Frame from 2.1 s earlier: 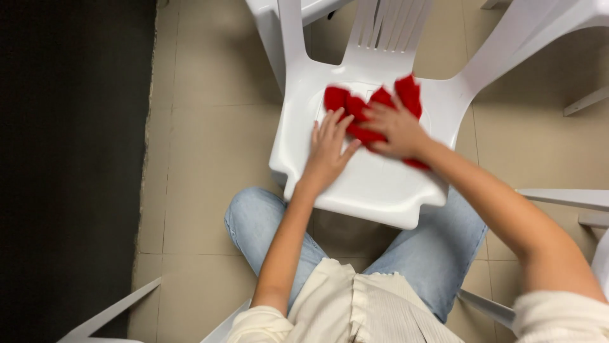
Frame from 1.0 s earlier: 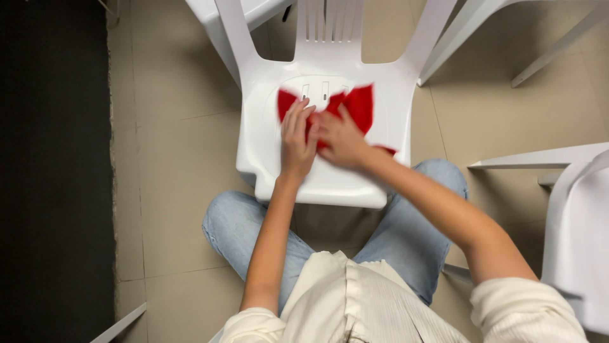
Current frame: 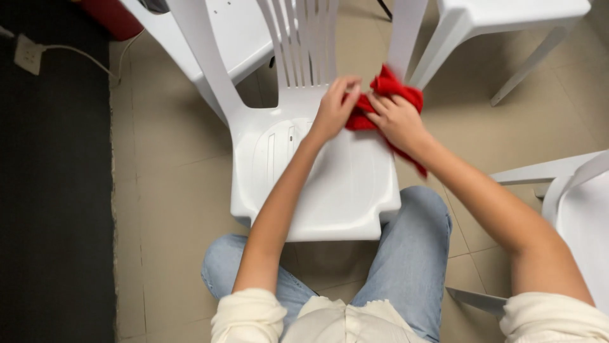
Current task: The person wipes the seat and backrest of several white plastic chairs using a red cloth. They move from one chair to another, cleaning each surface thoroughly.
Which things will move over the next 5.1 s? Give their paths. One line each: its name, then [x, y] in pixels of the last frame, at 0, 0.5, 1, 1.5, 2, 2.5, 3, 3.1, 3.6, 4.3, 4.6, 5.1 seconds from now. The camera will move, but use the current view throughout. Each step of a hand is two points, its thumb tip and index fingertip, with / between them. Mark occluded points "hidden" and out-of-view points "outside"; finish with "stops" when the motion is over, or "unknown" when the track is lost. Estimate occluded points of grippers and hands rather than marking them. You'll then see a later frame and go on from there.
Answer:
red cloth: [388, 103] [384, 93] outside outside outside outside outside outside [285, 54] [286, 65] [302, 111] [306, 113]
left hand: [353, 90]/[356, 83] [352, 28]/[379, 38] outside outside outside outside outside outside [245, 47]/[249, 39] [263, 79]/[260, 71] [250, 82]/[255, 68] [273, 146]/[269, 126]
right hand: [377, 122]/[370, 111] [372, 108]/[369, 98] outside outside outside outside outside outside [281, 71]/[280, 61] [293, 85]/[290, 73] [293, 138]/[285, 127] [290, 139]/[282, 122]

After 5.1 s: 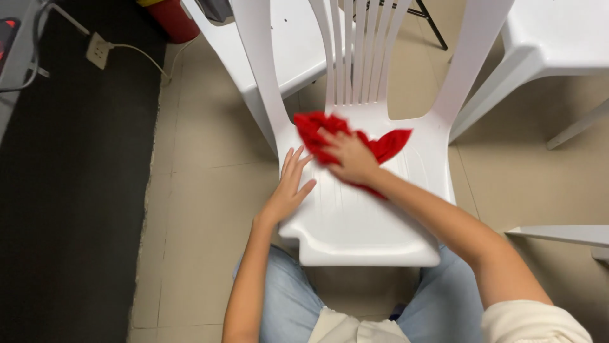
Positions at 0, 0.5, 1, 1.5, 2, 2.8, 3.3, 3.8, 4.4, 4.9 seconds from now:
red cloth: [350, 145] [364, 130] [386, 172] [337, 139] [381, 189] [387, 191] [335, 181] [320, 211] outside outside
white plastic chair: hidden hidden hidden [203, 316] [203, 316] [203, 316] [203, 316] [203, 316] [203, 316] outside
left hand: [316, 180]/[313, 157] [329, 194]/[324, 166] [328, 190]/[323, 162] [318, 191]/[305, 166] [350, 204]/[341, 180] [357, 202]/[350, 183] [339, 200]/[324, 183] [329, 199]/[303, 179] outside outside
right hand: [330, 169]/[324, 151] [348, 157]/[339, 137] [388, 194]/[371, 175] [319, 163]/[314, 139] [381, 210]/[363, 188] [370, 219]/[354, 197] [329, 202]/[316, 189] [320, 207]/[304, 192] outside outside

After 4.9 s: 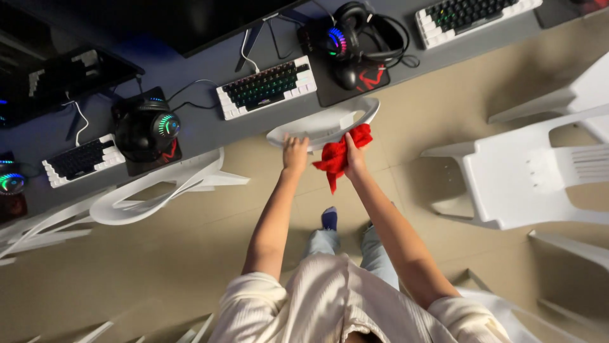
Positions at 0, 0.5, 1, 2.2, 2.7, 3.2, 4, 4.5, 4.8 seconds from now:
red cloth: [340, 154] [390, 167] [452, 162] [504, 94] [518, 89] [500, 45] [521, 30] [541, 37] outside
white plastic chair: [322, 124] [349, 130] [376, 147] [421, 139] [423, 109] [428, 102] stops
left hand: [304, 145]/[305, 140] [366, 172]/[368, 172] [432, 191]/[437, 177] [516, 63]/[518, 57] [508, 7]/[510, 23] outside outside outside outside
right hand: [348, 133]/[352, 130] [389, 154]/[400, 146] [447, 155]/[465, 140] [474, 92]/[488, 78] [485, 79]/[523, 67] [468, 47]/[490, 27] [498, 17]/[523, 1] [523, 25]/[548, 14] outside

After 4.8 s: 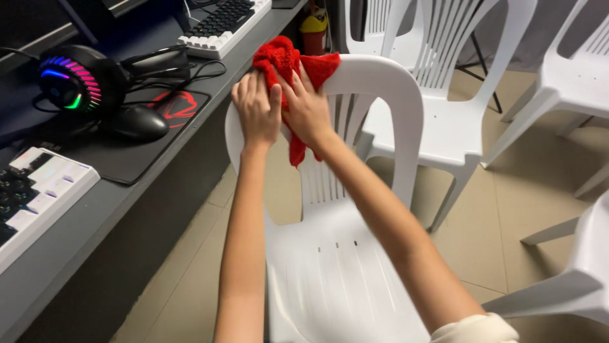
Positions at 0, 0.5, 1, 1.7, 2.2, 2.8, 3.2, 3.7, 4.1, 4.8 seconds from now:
red cloth: [293, 78] [364, 70] [265, 148] [298, 207] [346, 193] [360, 204] [339, 292] [366, 212] [391, 275] [437, 240]
left hand: [277, 86]/[265, 68] [273, 90]/[266, 69] [244, 186]/[264, 162] [247, 200]/[271, 173] [284, 222]/[283, 217] [273, 248]/[278, 233] [269, 259]/[275, 235] [349, 237]/[339, 216] [375, 226]/[368, 212] [406, 221]/[389, 201]
right hand: [288, 100]/[279, 71] [337, 86]/[341, 52] [277, 180]/[260, 155] [295, 231]/[289, 195] [329, 215]/[327, 189] [344, 223]/[337, 199] [342, 321]/[317, 310] [358, 236]/[346, 218] [398, 292]/[373, 281] [433, 251]/[418, 235]

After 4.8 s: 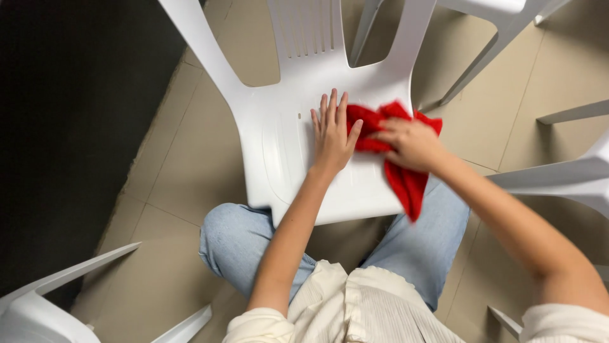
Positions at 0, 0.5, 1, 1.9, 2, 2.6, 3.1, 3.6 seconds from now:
red cloth: [395, 143] [349, 88] outside outside [294, 38] outside outside outside
left hand: [361, 121]/[345, 93] [302, 25]/[274, 8] [239, 35]/[271, 14] [235, 40]/[252, 22] [229, 42]/[259, 20] [258, 35]/[256, 11] [400, 72]/[402, 35] [404, 55]/[405, 12]
right hand: [387, 155]/[375, 137] [323, 105]/[311, 79] outside [277, 23]/outside [289, 52]/[274, 41] outside outside outside

